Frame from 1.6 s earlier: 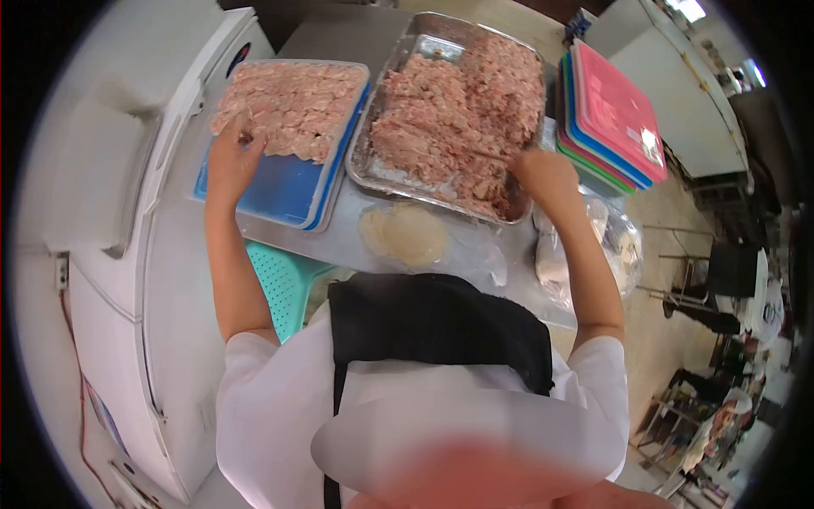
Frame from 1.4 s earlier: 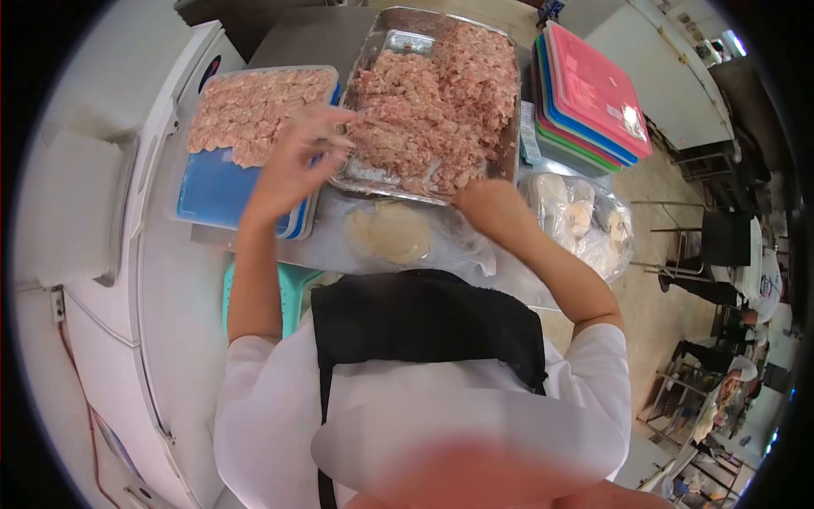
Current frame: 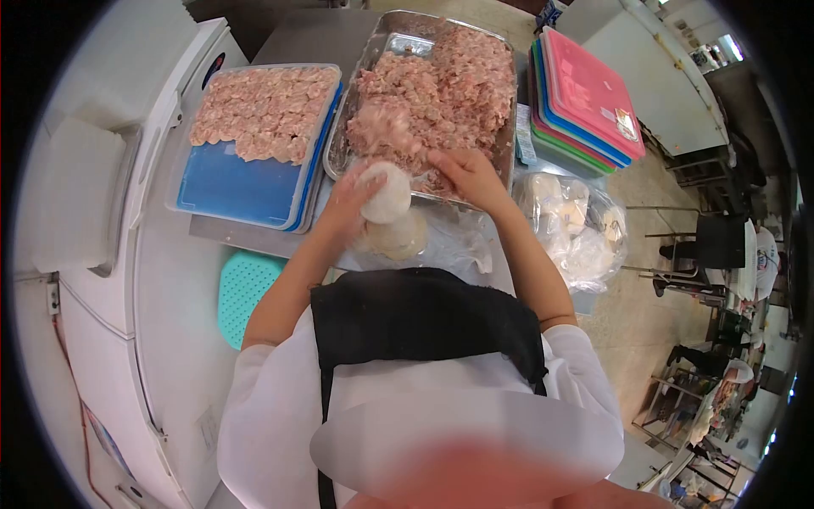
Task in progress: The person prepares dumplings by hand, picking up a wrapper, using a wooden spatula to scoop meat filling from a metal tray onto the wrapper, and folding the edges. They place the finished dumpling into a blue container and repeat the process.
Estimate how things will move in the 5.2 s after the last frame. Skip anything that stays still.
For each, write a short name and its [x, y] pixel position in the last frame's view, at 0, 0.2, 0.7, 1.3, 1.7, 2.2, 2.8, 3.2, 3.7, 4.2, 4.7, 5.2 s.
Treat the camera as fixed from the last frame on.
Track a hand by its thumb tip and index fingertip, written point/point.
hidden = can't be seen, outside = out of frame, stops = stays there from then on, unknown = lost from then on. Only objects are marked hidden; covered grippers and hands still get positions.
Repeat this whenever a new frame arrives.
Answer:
wooden spatula: [410, 148] [431, 129] [423, 138] [439, 112] [432, 151] [461, 137] [440, 115] [436, 127] [451, 135] [467, 172] [437, 188] [429, 169]
round dumpling wrapper: [385, 192] [397, 133] [376, 125] [388, 90] [394, 136] [380, 120] [385, 123] [279, 113] [226, 149] stops
left hand: [375, 169]/[384, 164] [368, 103]/[393, 97] [332, 93]/[387, 91] [403, 108]/[398, 66] [403, 152]/[412, 125] [400, 142]/[393, 107] [404, 145]/[399, 106] [302, 130]/[289, 102] [237, 155]/[214, 129] [287, 136]/[288, 128] [390, 169]/[388, 158] [400, 238]/[406, 224]
right hand: [432, 159]/[432, 175] [441, 141]/[430, 147] [463, 161]/[461, 147] [473, 146]/[463, 149] [465, 164]/[460, 152] [490, 160]/[489, 148] [496, 146]/[493, 125] [464, 159]/[459, 150] [468, 169]/[461, 162] [495, 178]/[497, 176] [472, 194]/[476, 197] [444, 175]/[460, 178]

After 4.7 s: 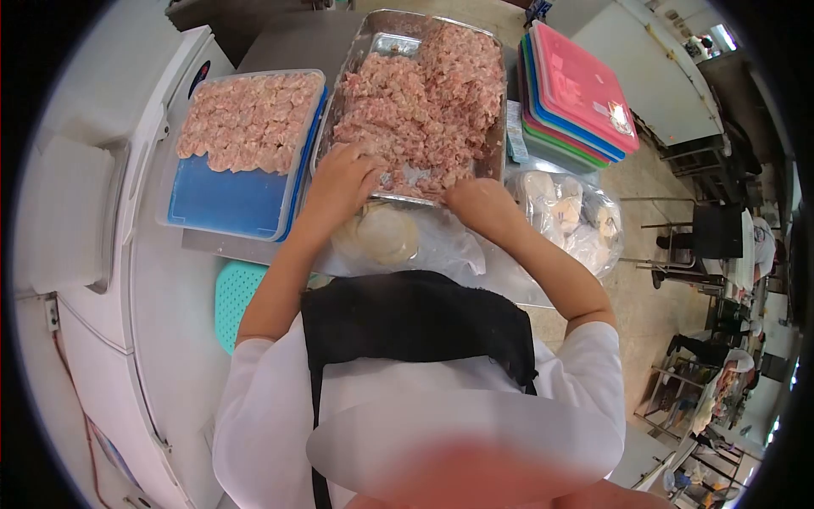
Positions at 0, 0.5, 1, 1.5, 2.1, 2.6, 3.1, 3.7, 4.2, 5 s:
wooden spatula: [426, 192] [417, 173] [417, 142] [411, 141] [426, 117] [424, 144] [451, 129] [435, 147] [411, 146] [443, 139]
round dumpling wrapper: [388, 235] [392, 235] [382, 197] [357, 134] [362, 103] [381, 137] [374, 127] [377, 135] [378, 141] [210, 142]
left hand: [376, 176]/[374, 164] [390, 244]/[396, 229] [375, 184]/[382, 172] [316, 100]/[365, 89] [368, 113]/[369, 79] [392, 159]/[397, 140] [400, 152]/[400, 116] [394, 149]/[387, 121] [394, 166]/[399, 126] [227, 153]/[209, 132]
right hand: [462, 197]/[467, 199] [432, 179]/[449, 181] [445, 158]/[449, 183] [453, 168]/[452, 153] [466, 146]/[460, 139] [456, 157]/[449, 143] [484, 159]/[479, 147] [457, 167]/[455, 153] [463, 164]/[455, 143] [463, 168]/[463, 157]

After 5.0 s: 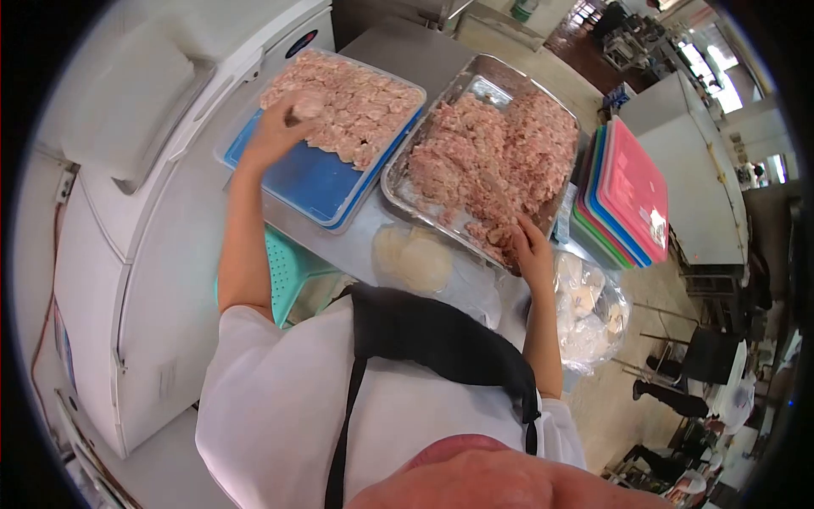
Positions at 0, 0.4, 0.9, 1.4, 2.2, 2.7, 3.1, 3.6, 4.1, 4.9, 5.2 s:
wooden spatula: [507, 197] [508, 198] [530, 233] [499, 243] [493, 174] [505, 172] [508, 194] [474, 176] [510, 209] [526, 192] [498, 189]
round dumpling wrapper: [307, 107] [280, 124] [284, 124] stops
round dumpling wrapper: hidden [426, 264] [426, 264] [431, 266] [443, 186] [464, 152] [453, 158] [456, 153] [464, 173] stops
left hand: [318, 126]/[307, 98] [289, 136]/[269, 103] [300, 134]/[298, 104] [428, 275]/[438, 265] [430, 169]/[445, 169] [437, 113]/[472, 124] [423, 119]/[464, 133] [437, 115]/[471, 131] [469, 198]/[497, 153] [477, 198]/[490, 163] [472, 194]/[475, 168]
right hand: [516, 229]/[518, 220] [518, 229]/[522, 220] [552, 242]/[556, 247] [521, 259]/[523, 260] [504, 193]/[497, 209] [525, 214]/[527, 207] [518, 216]/[522, 212] [505, 213]/[506, 197] [529, 223]/[517, 225] [545, 232]/[542, 218] [521, 224]/[523, 207]

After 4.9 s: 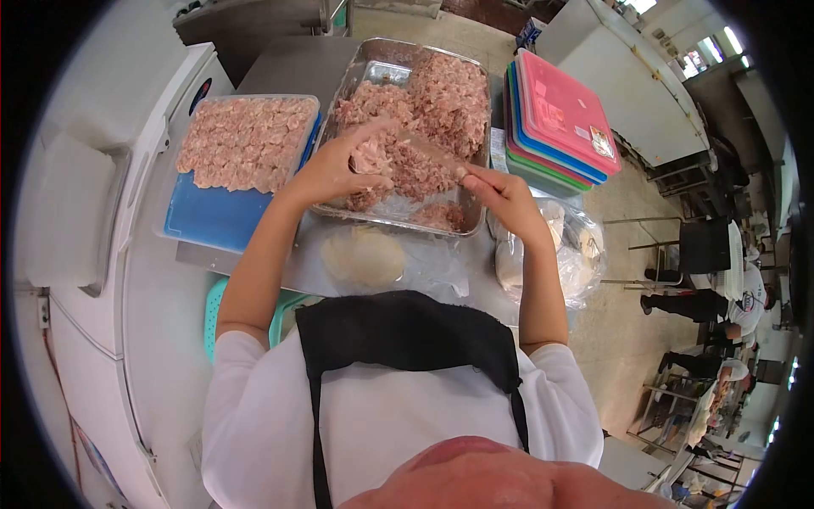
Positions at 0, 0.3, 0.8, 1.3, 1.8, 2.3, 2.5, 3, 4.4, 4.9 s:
wooden spatula: [435, 154] [406, 161] [389, 167] [424, 167] [423, 177] [434, 220] [444, 202] [426, 216] [380, 209] [394, 150]
round dumpling wrapper: [370, 158] [370, 156] [359, 156] [180, 182] [183, 164] [185, 172] stops
round dumpling wrapper: hidden hidden hidden hidden [375, 258] [375, 258] [375, 258] [375, 258] [301, 164] [334, 140]
left hand: [385, 179]/[388, 141] [385, 176]/[382, 151] [378, 177]/[375, 148] [189, 192]/[175, 174] [195, 177]/[176, 142] [218, 153]/[229, 137] [347, 176]/[351, 163] [360, 214]/[352, 204] [280, 160]/[283, 143] [307, 129]/[323, 118]
right hand: [467, 184]/[462, 172] [440, 186]/[438, 169] [430, 190]/[428, 167] [445, 191]/[448, 182] [440, 193]/[444, 190] [457, 227]/[468, 230] [470, 205]/[479, 210] [453, 215]/[465, 216] [397, 213]/[401, 214] [410, 165]/[406, 180]

